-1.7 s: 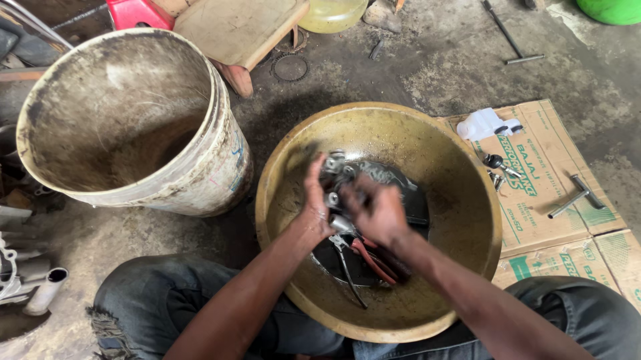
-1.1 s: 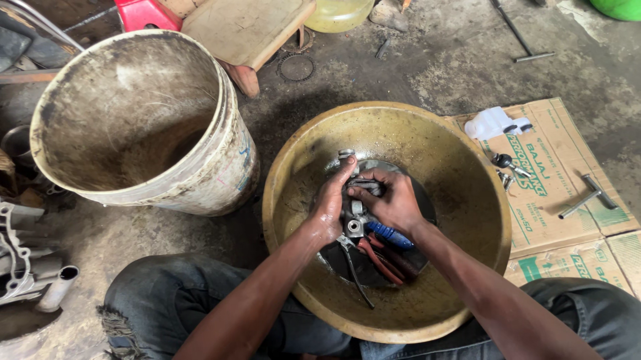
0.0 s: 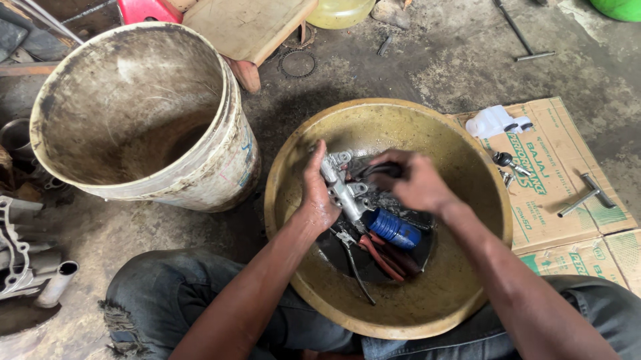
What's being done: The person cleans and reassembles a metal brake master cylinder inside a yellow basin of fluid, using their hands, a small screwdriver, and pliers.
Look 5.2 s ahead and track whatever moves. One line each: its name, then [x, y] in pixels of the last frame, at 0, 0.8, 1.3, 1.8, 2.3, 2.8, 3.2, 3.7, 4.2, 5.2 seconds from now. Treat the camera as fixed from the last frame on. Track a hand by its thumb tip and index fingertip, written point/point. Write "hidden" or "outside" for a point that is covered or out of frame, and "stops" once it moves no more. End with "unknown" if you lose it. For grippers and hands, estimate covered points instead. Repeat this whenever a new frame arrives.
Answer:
metal brake master cylinder: [344, 193] [345, 187] [346, 191] [340, 192] [353, 213] [337, 197] [338, 203] [355, 216] [353, 212] [330, 193]
dark wet rag: [379, 173] [355, 177] [405, 167] [386, 166] [354, 170] [348, 193] [342, 193] [351, 178] [353, 177] [381, 184]
left hand: [317, 141]/[348, 158] [341, 154]/[352, 166] [337, 154]/[347, 169] [332, 153]/[345, 165] [329, 155]/[347, 174] [325, 146]/[340, 168] [332, 154]/[357, 173] [339, 160]/[360, 174] [341, 152]/[354, 168] [318, 144]/[336, 161]
right hand: [376, 181]/[371, 174] [354, 189]/[342, 185] [396, 177]/[395, 166] [390, 177]/[387, 158] [370, 183]/[361, 163] [366, 194]/[351, 184] [361, 198]/[346, 180] [375, 179]/[352, 161] [372, 181]/[355, 166] [387, 180]/[375, 178]

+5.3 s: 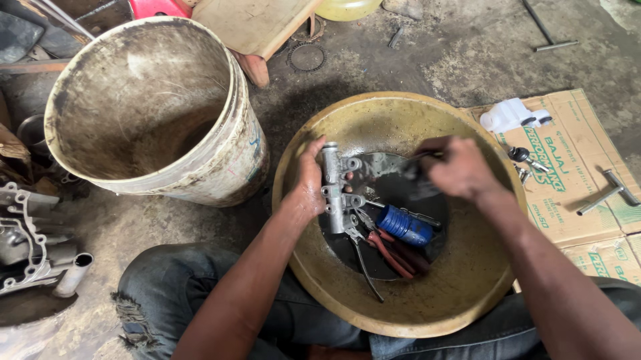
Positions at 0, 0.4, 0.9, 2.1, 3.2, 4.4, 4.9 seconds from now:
metal brake master cylinder: [335, 190] [340, 193] [345, 214] [348, 214] [359, 195] [329, 179] [339, 196]
dark wet rag: [413, 178] [413, 189] [381, 176] [391, 167] [406, 185] [450, 183] [450, 183]
blue ribbed plastic cup: [406, 226] [406, 226] [406, 226] [406, 226] [406, 226] [446, 226] [451, 225]
left hand: [322, 138]/[342, 159] [328, 139]/[356, 167] [348, 147]/[376, 175] [369, 194]/[383, 192] [373, 220]/[381, 179] [344, 152]/[341, 156] [363, 185]/[360, 178]
right hand: [418, 165]/[408, 165] [431, 202]/[420, 184] [387, 189]/[367, 156] [381, 173]/[380, 172] [395, 172]/[387, 159] [410, 233]/[395, 207] [401, 237]/[399, 227]

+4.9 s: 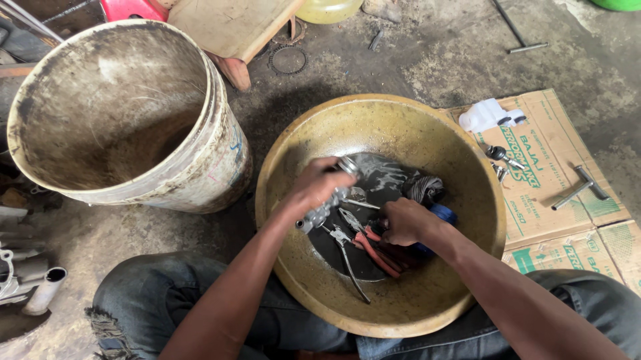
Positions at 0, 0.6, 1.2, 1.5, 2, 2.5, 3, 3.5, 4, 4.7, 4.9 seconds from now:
metal brake master cylinder: [325, 197] [328, 201] [327, 204] [325, 202] [326, 207] [341, 208] [352, 217] [363, 214] stops
small green-handled screwdriver: [383, 221] [386, 165] [379, 166] [377, 164] [382, 164] [376, 162] [382, 160] [391, 154] [394, 153] [396, 153] [386, 154]
left hand: [349, 186]/[346, 178] [363, 210]/[348, 194] [362, 216]/[353, 195] [359, 212]/[345, 197] [350, 217]/[343, 206] [361, 205]/[356, 183] [359, 185]/[357, 175] [339, 159]/[361, 164] [339, 161]/[357, 168] stops
right hand: [388, 236]/[386, 226] [377, 171]/[376, 162] [369, 171]/[369, 163] [367, 168]/[369, 163] [370, 167]/[372, 164] [366, 173]/[368, 164] [368, 168]/[371, 160] [379, 155]/[391, 149] [378, 156]/[389, 150] [379, 154]/[389, 149] [370, 158]/[380, 151]

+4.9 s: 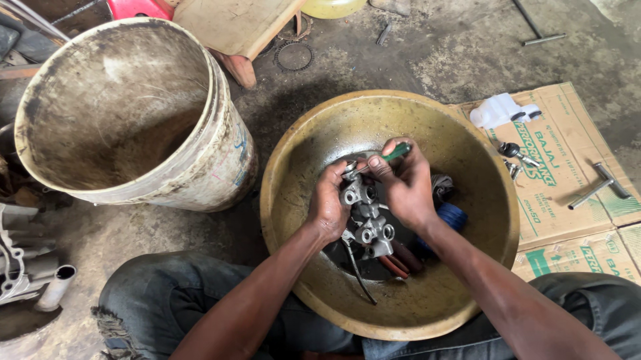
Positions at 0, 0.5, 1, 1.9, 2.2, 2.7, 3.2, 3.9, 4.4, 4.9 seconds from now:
metal brake master cylinder: [367, 212] [368, 212] [368, 213] [365, 215] [336, 206] [329, 211] [328, 212] [341, 211] stops
small green-handled screwdriver: [392, 155] [398, 153] [393, 157] [391, 155] [396, 178] hidden hidden hidden hidden hidden
red-handled pliers: [395, 260] [395, 260] [395, 260] [395, 260] [395, 260] [365, 253] [377, 245] stops
maroon and blue sandpaper piece: hidden hidden hidden hidden hidden hidden hidden [380, 171] [360, 175] [362, 169]
left hand: [341, 164]/[361, 168] [343, 163]/[362, 166] [346, 165]/[365, 166] [345, 162]/[368, 168] [339, 171]/[340, 177] [338, 186]/[339, 182] [338, 185]/[341, 171] [352, 181]/[353, 185] [363, 184]/[356, 174] [364, 183]/[360, 178]
right hand: [375, 160]/[385, 152] [383, 155]/[393, 149] [377, 162]/[388, 154] [373, 159]/[380, 154] [387, 187]/[392, 178] [404, 247]/[388, 227] [399, 191]/[390, 186] [383, 178]/[377, 158] [371, 189]/[371, 174] [368, 188]/[363, 172]

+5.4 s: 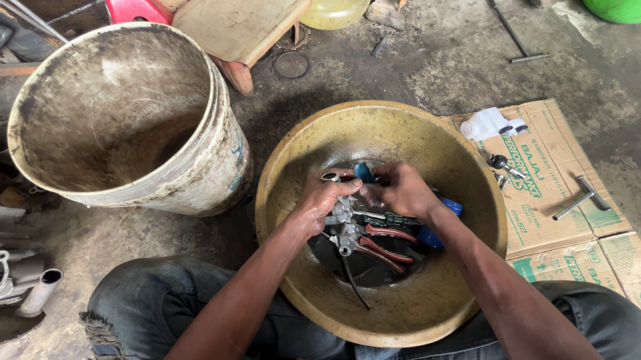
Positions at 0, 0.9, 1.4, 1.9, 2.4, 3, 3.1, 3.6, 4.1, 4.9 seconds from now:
metal brake master cylinder: [343, 215] [346, 226] [353, 229] [357, 232] [354, 231] [352, 230] [353, 230] [348, 227] [351, 228] [355, 227]
maroon and blue sandpaper piece: [367, 180] [374, 167] [350, 179] [356, 196] [349, 202] [359, 194] [356, 201] [354, 200] [345, 203] [364, 188]
left hand: [359, 188]/[355, 181] [370, 204]/[365, 195] [349, 177]/[360, 185] [343, 178]/[356, 182] [344, 174]/[355, 178] [346, 175]/[360, 177] [345, 177]/[358, 178] [347, 174]/[356, 178] stops
right hand: [366, 193]/[362, 187] [371, 183]/[367, 173] [358, 186]/[353, 176] [365, 199]/[352, 186] [365, 197]/[349, 190] [372, 190]/[351, 185] [368, 189]/[351, 183] [373, 190]/[355, 182] [370, 192]/[348, 186] [370, 185]/[357, 176]

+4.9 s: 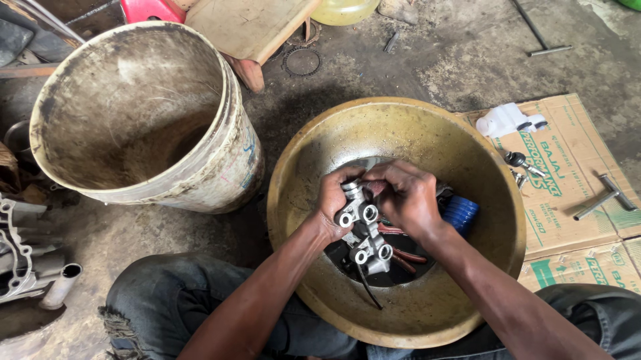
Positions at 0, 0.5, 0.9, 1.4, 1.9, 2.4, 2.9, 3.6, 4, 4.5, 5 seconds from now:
metal brake master cylinder: [365, 226] [359, 228] [356, 234] [356, 223] [359, 221] [364, 226] [370, 223] [374, 221] [370, 218] [367, 211] [359, 210]
maroon and blue sandpaper piece: [374, 187] [375, 186] [373, 196] [377, 184] [368, 186] [360, 194] [363, 193] [364, 193] [383, 182] [402, 157] hidden
left hand: [355, 169]/[368, 174] [351, 154]/[369, 180] [356, 162]/[383, 182] [329, 152]/[364, 174] [361, 170]/[371, 174] [358, 169]/[368, 169] [360, 166]/[369, 167] [359, 169]/[366, 169] [359, 167]/[370, 169] [350, 160]/[370, 171] [336, 156]/[352, 174]
right hand: [381, 184]/[367, 175] [387, 188]/[371, 175] [370, 199]/[364, 189] [375, 187]/[377, 180] [390, 190]/[373, 176] [384, 186]/[363, 177] [391, 176]/[369, 178] [392, 181]/[375, 179] [396, 167]/[375, 175] [418, 168]/[400, 151] [405, 193]/[394, 183]

